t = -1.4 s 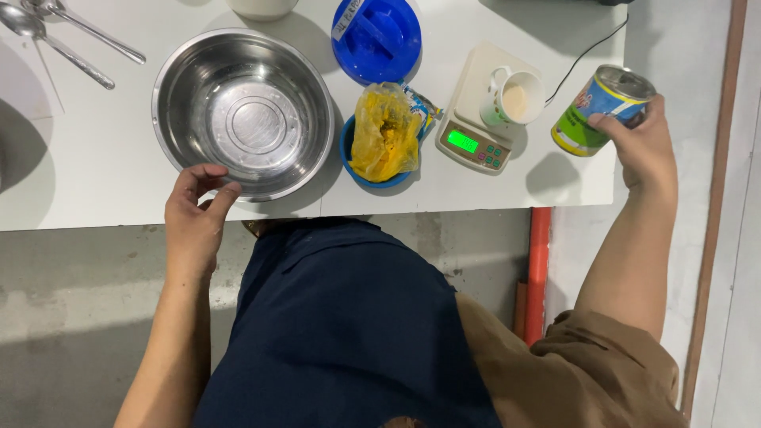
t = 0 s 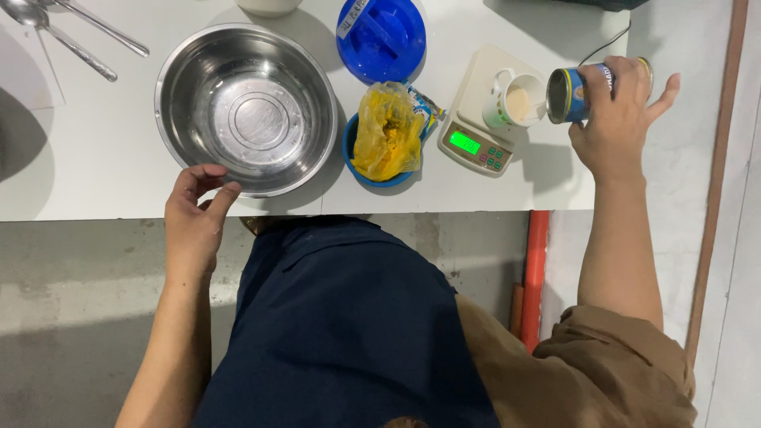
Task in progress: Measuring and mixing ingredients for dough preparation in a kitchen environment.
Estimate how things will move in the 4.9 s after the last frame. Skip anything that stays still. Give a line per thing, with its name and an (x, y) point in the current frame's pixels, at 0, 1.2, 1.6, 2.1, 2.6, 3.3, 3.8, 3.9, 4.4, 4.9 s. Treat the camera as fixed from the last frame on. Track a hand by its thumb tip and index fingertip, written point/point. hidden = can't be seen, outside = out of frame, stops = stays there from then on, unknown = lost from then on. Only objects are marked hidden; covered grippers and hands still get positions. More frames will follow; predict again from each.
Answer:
opened blue and green milk can: (597, 92) (621, 72) (585, 72) (597, 102) (598, 153) (392, 178) (331, 182) (326, 178) (317, 178) (316, 176)
steel bowl with a little water: (246, 111) (246, 111) (246, 111) (246, 111) (235, 111) (80, 118) outside outside outside outside
left hand: (235, 186)/(223, 171) (237, 187)/(224, 172) (235, 189)/(218, 174) (221, 191)/(193, 184) (233, 178)/(246, 177) (173, 199)/(195, 195) (154, 186)/(153, 167) (146, 181)/(148, 163) (150, 174)/(143, 154) (156, 173)/(141, 150)
right hand: (591, 123)/(585, 87) (615, 108)/(599, 75) (588, 98)/(573, 67) (559, 130)/(627, 84) (547, 174)/(648, 159) (385, 205)/(410, 153) (319, 210)/(341, 156) (315, 207)/(337, 153) (302, 207)/(326, 151) (298, 205)/(327, 147)

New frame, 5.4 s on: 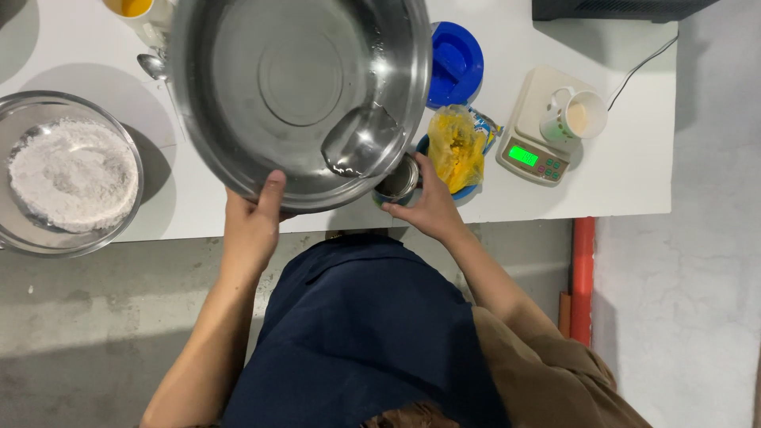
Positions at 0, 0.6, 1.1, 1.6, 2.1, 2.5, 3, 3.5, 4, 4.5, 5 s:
opened blue and green milk can: (398, 180) (418, 190) (420, 200) (538, 166) (611, 136) (606, 134) (605, 133) (616, 127) (638, 138) (656, 154) (636, 150)
steel bowl with a little water: (301, 83) (209, 104) (238, 116) (256, 142) (267, 144) (272, 145) (275, 145) (274, 144) (273, 147) (285, 154) (285, 154)
left hand: (279, 173)/(268, 159) (218, 190)/(223, 175) (233, 190)/(236, 177) (245, 201)/(256, 198) (256, 201)/(267, 199) (263, 199)/(273, 201) (265, 200)/(276, 201) (267, 199)/(278, 201) (261, 199)/(275, 198) (220, 210)/(211, 209) (335, 169)/(312, 155)
right hand: (384, 207)/(415, 152) (413, 209)/(434, 164) (414, 221)/(437, 169) (515, 182)/(564, 148) (592, 153)/(642, 111) (589, 149)/(627, 112) (592, 149)/(624, 104) (604, 133)/(648, 108) (629, 145)/(675, 121) (645, 157)/(695, 150) (615, 158)/(672, 147)

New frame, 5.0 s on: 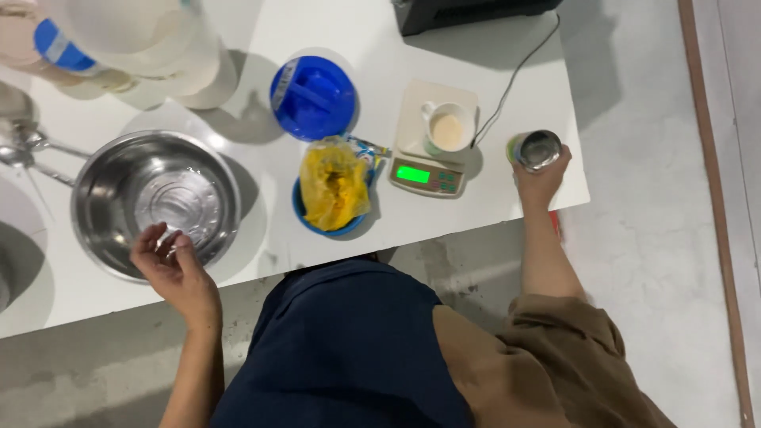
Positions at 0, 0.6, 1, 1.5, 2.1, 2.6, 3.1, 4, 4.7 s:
opened blue and green milk can: (534, 150) (540, 128) (540, 128) (540, 128) (540, 128) hidden hidden hidden hidden
white mug with green pattern: (447, 127) (447, 127) (454, 145) (241, 205) outside outside outside outside outside
left hand: (179, 238)/(151, 228) (197, 270)/(168, 266) (142, 384)/(113, 387) outside outside outside outside outside outside
right hand: (512, 162)/(561, 144) (449, 142)/(481, 67) (437, 169)/(457, 103) (223, 261)/(186, 173) outside outside outside outside outside

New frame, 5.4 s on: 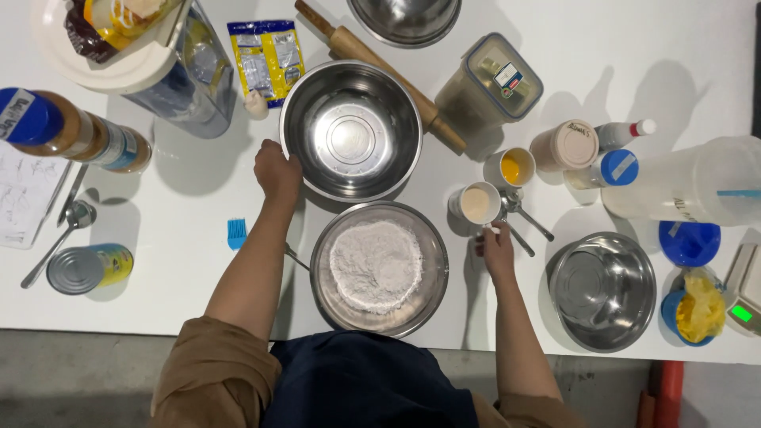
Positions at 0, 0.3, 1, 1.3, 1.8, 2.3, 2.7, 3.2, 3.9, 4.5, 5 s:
steel bowl with sieve of flour: (378, 270) (378, 270) (378, 270) (378, 270) (378, 270) (378, 270) (378, 270) (378, 270) (378, 270) (410, 290) (412, 342)
large steel mixing bowl: (351, 131) (345, 138) (340, 127) (342, 102) (329, 97) (328, 109) (356, 102) (331, 62) (338, 129) (354, 136) (338, 148)
empty steel mixing bowl: hidden hidden hidden hidden hidden hidden hidden (443, 72) (493, 88) (490, 107) (490, 107)
rectangular lidded plastic container: (489, 92) (489, 92) (511, 68) (613, 21) (597, 96) stops
wooden rolling pin: (380, 76) (380, 76) (380, 76) (380, 76) (392, 37) outside (295, 83) stops
left hand: (292, 157)/(281, 152) (278, 155)/(275, 153) (282, 148)/(268, 150) (283, 131)/(268, 136) (278, 129)/(266, 138) (274, 135)/(263, 144) (296, 116)/(284, 120) (269, 107)/(263, 111) (296, 170)/(291, 177) (345, 243)/(349, 250) (315, 202)/(301, 198)
right hand: (488, 227)/(484, 223) (454, 203)/(454, 193) (502, 97)/(499, 55) (583, 57)/(599, 8) (424, 129)/(440, 79) (382, 48)/(386, 9) (437, 66)/(427, 74) (478, 92)/(479, 89) (529, 138)/(537, 131) (479, 256)/(470, 260) (481, 229)/(473, 239)

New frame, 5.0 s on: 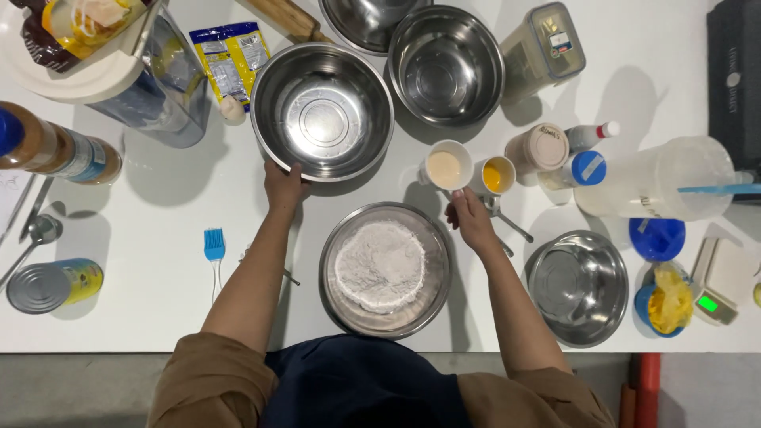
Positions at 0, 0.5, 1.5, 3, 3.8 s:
white mug with green pattern: (447, 166) (348, 122) (322, 116) (467, 148) (418, 149)
steel bowl with sieve of flour: (385, 270) (385, 270) (385, 270) (385, 270) (399, 228)
large steel mixing bowl: (322, 112) (322, 122) (301, 138) (305, 138) (235, 143)
left hand: (298, 165)/(285, 161) (293, 173)/(281, 167) (281, 192)/(268, 187) (273, 189)/(260, 188) (276, 230)/(265, 207)
right hand: (458, 192)/(452, 203) (373, 142)/(378, 148) (354, 148)/(353, 139) (480, 162)/(470, 169) (479, 218)/(480, 210)

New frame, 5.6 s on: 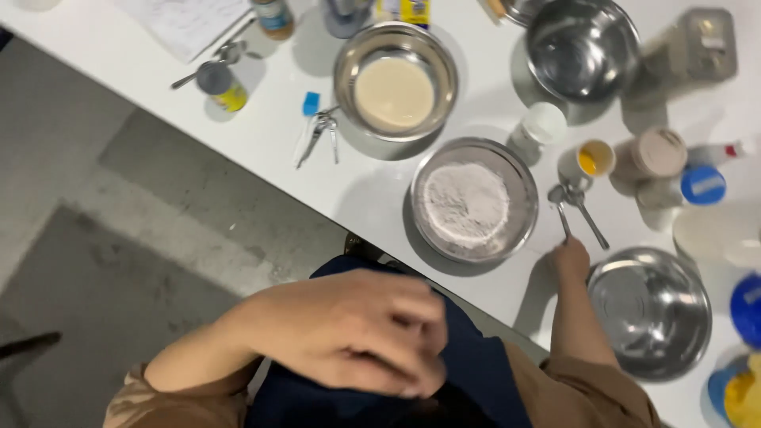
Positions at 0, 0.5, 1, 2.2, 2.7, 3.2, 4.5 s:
small metal spoon: (561, 214) (558, 226) (574, 268) stops
long metal spoon: (209, 65) (209, 65) (209, 65) (227, 69) (317, 110) (411, 202) (456, 234)
right hand: (561, 250)/(564, 247) (551, 220)/(560, 223) (391, 183)/(392, 166) (279, 153)/(283, 145) (295, 143)/(293, 152) (389, 225)/(388, 220) (437, 262)/(434, 263)

